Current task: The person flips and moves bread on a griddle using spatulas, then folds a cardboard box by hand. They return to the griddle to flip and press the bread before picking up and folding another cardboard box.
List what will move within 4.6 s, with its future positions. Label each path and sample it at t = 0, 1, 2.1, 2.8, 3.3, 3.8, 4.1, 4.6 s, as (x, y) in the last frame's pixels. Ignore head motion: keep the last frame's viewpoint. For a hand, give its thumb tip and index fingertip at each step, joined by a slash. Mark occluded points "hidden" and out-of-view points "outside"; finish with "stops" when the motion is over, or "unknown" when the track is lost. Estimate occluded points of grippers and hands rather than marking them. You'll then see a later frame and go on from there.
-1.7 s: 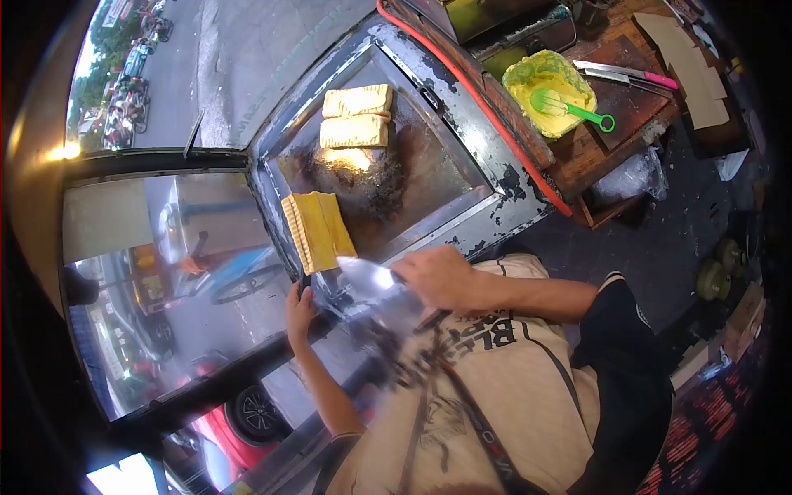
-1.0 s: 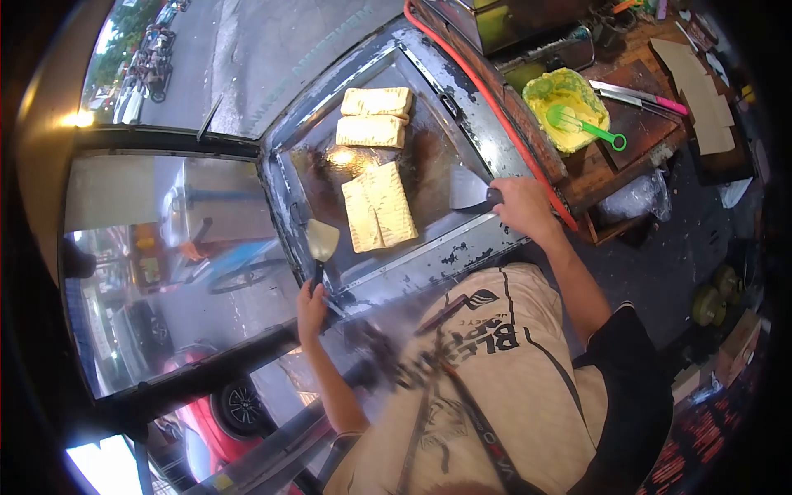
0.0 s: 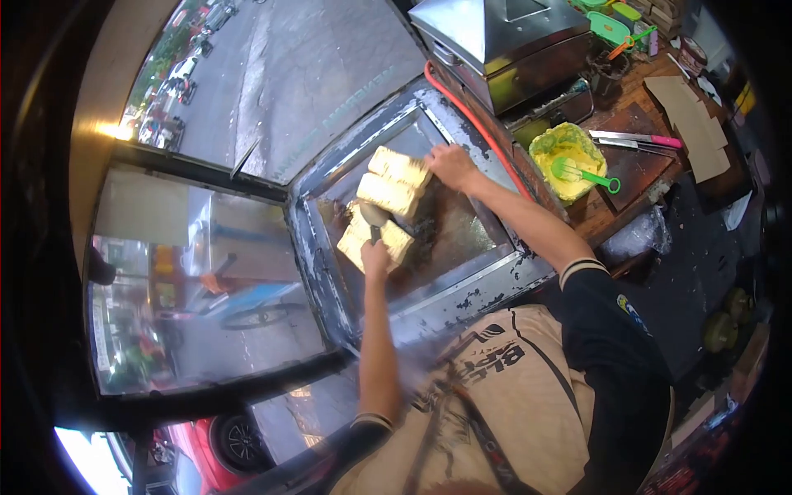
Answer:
toasted bread loaf, two halves: (371, 243) (371, 243) (371, 243) (342, 260) (343, 256) (378, 249) (370, 264) (379, 264)
toasted bread loaf, two halves: (394, 181) (372, 197) (421, 207) (383, 214) (385, 228) (398, 183) stops
narrow metal spatula with black handle: (374, 223) (351, 240) (361, 244) (334, 282) (331, 281) (358, 300) (339, 277) (345, 275)
wide metal scraper with black handle: (424, 168) (403, 223) (496, 235) (432, 185) (444, 202) (426, 212) (422, 267) (418, 262)
left hand: (380, 242)/(382, 243) (355, 249)/(356, 244) (361, 275)/(359, 267) (342, 301)/(338, 298) (343, 303)/(335, 297) (369, 324)/(371, 323) (342, 302)/(341, 297) (343, 302)/(339, 292)
right hand: (435, 164)/(434, 162) (436, 241)/(432, 229) (520, 249)/(520, 232) (455, 192)/(446, 177) (477, 212)/(468, 197) (461, 223)/(450, 211) (457, 275)/(450, 261) (425, 272)/(423, 255)

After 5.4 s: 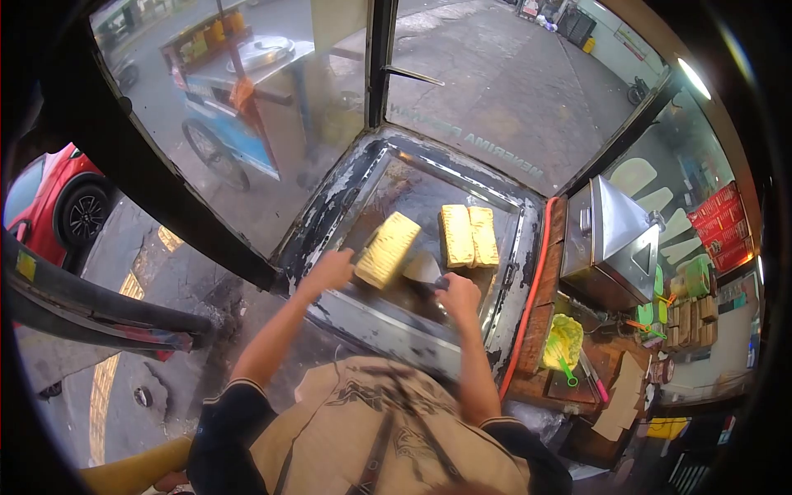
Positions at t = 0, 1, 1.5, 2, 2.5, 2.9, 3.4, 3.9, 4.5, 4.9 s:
toasted bread loaf, two halves: (386, 249) (425, 223) (425, 223) (425, 223) (425, 223) (425, 223) (415, 227) (401, 227) stops
toasted bread loaf, two halves: (469, 235) (460, 236) (470, 261) (456, 256) (435, 240) (434, 240) (444, 239) (438, 235) stops
narrow metal spatula with black handle: (359, 252) (439, 227) (465, 239) (456, 247) (430, 243) (385, 223) (394, 230) (308, 269) (271, 277) (298, 287)
wide metal scraper with black handle: (427, 272) (497, 259) (489, 294) (488, 291) (459, 256) (458, 256) (470, 254) (421, 263) (362, 274) (424, 323)
left hand: (351, 267)/(350, 255) (427, 240)/(424, 233) (429, 247)/(430, 240) (420, 257)/(420, 248) (405, 254)/(400, 248) (361, 240)/(356, 233) (378, 248)/(374, 242) (308, 302)/(307, 293) (281, 316)/(284, 311) (295, 319)/(298, 317)
right hand: (440, 290)/(446, 281) (507, 283)/(508, 276) (489, 306)/(498, 293) (499, 317)/(506, 305) (475, 272)/(476, 267) (473, 274)/(475, 270) (482, 273)/(486, 268) (394, 208)/(400, 206) (385, 273)/(380, 270) (443, 338)/(446, 334)

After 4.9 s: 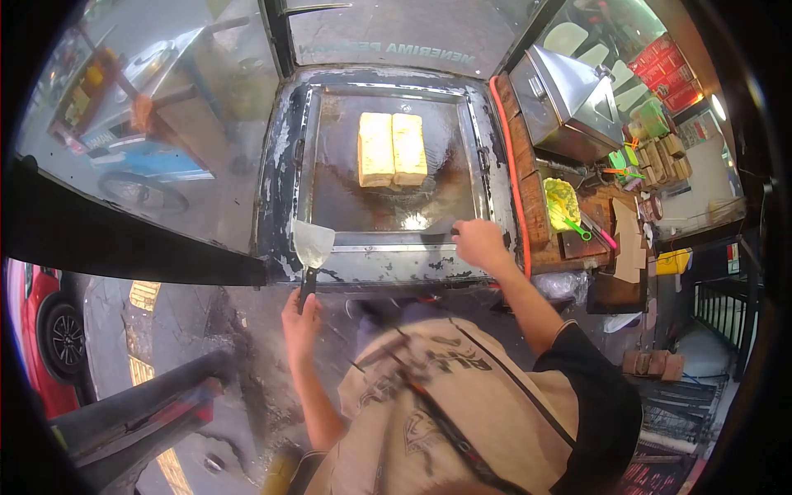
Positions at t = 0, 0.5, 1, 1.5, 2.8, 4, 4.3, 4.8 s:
narrow metal spatula with black handle: (311, 256) (363, 256) (403, 250) (403, 225) stops
wide metal scraper with black handle: (432, 235) (412, 203) (461, 182) (466, 211) stops
brown foldable cardboard box: (629, 241) (629, 241) (629, 241) (629, 241) (541, 272) (476, 369) (480, 359) (478, 348)
left hand: (313, 295)/(315, 292) (365, 290)/(364, 291) (410, 275)/(409, 281) (413, 276)/(399, 265) (568, 373)/(555, 359) (503, 410)/(494, 406) (498, 403)/(495, 401) (508, 391)/(506, 388)
right hand: (460, 240)/(460, 235) (432, 235)/(433, 229) (484, 209)/(482, 199) (578, 286)/(567, 286) (575, 386)/(570, 371) (516, 384)/(513, 385) stops

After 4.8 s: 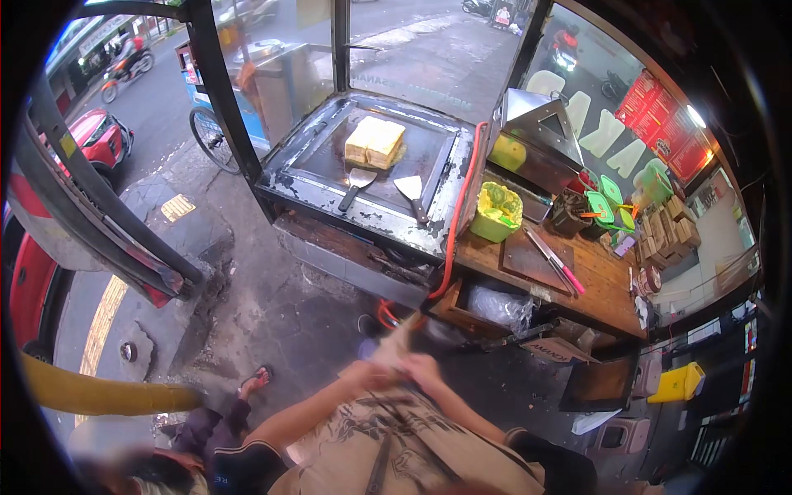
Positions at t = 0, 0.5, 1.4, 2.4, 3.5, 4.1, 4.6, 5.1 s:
brown foldable cardboard box: (394, 346) (369, 342) (370, 344) (370, 346) (346, 332) (330, 328) (326, 329) (323, 314)
left hand: (384, 369)/(387, 370) (378, 369)/(380, 368) (383, 371)/(380, 373) (384, 384)/(383, 382) (371, 338)/(360, 331) (346, 332)/(343, 325) (344, 339)/(345, 331) (361, 360)/(361, 345)
right hand: (399, 363)/(398, 364) (388, 362)/(387, 363) (394, 369)/(391, 370) (389, 383)/(389, 383) (368, 366)/(372, 364) (363, 336)/(368, 334) (360, 344)/(363, 344) (361, 350)/(365, 347)

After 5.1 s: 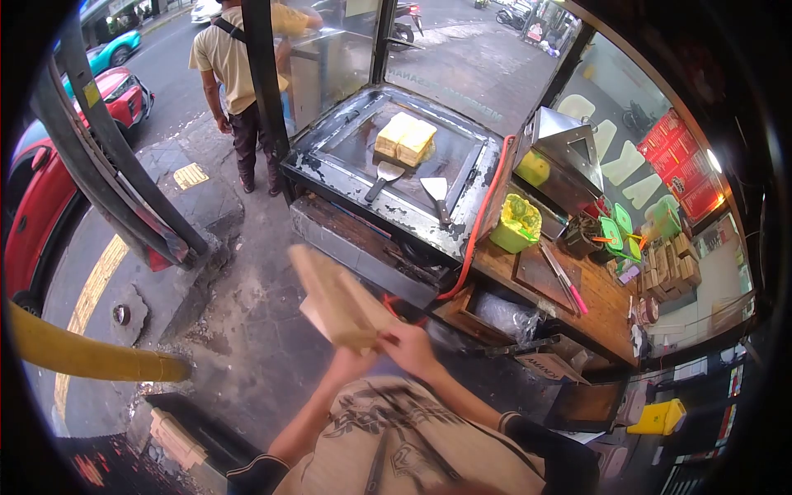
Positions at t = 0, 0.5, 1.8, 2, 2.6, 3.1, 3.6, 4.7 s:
brown foldable cardboard box: (340, 301) (368, 330) (361, 311) (355, 316) (375, 330) (410, 335) (415, 341) (419, 337)
left hand: (378, 351)/(379, 336) (386, 365)/(386, 351) (376, 339)/(373, 338) (372, 342)/(370, 341) (364, 338)/(353, 317) (360, 346)/(367, 345) (369, 358)/(365, 356) (389, 373)/(381, 361)
right hand: (381, 341)/(385, 339) (384, 327)/(390, 322) (393, 338)/(396, 332) (388, 342)/(391, 335) (407, 318)/(416, 304) (464, 325)/(473, 318) (387, 379)/(389, 379) (382, 369)/(380, 356)

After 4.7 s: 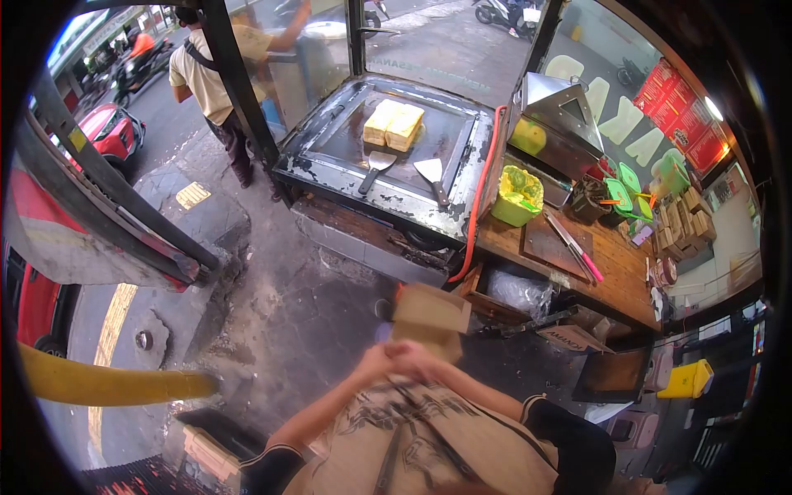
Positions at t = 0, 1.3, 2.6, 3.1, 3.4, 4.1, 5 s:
brown foldable cardboard box: (428, 324) (423, 312) (447, 337) (436, 316) (440, 318) (417, 328) (434, 319)
left hand: (400, 364)/(392, 354) (391, 337)/(390, 332) (400, 349)/(393, 343) (384, 343)/(389, 327) (389, 341)/(395, 324) (391, 340)/(393, 336) (385, 330)/(380, 326)
right hand: (395, 361)/(393, 348) (405, 326)/(402, 320) (401, 347)/(402, 337) (395, 338)/(401, 326) (408, 326)/(412, 324) (398, 339)/(404, 337) (394, 344)/(391, 329)

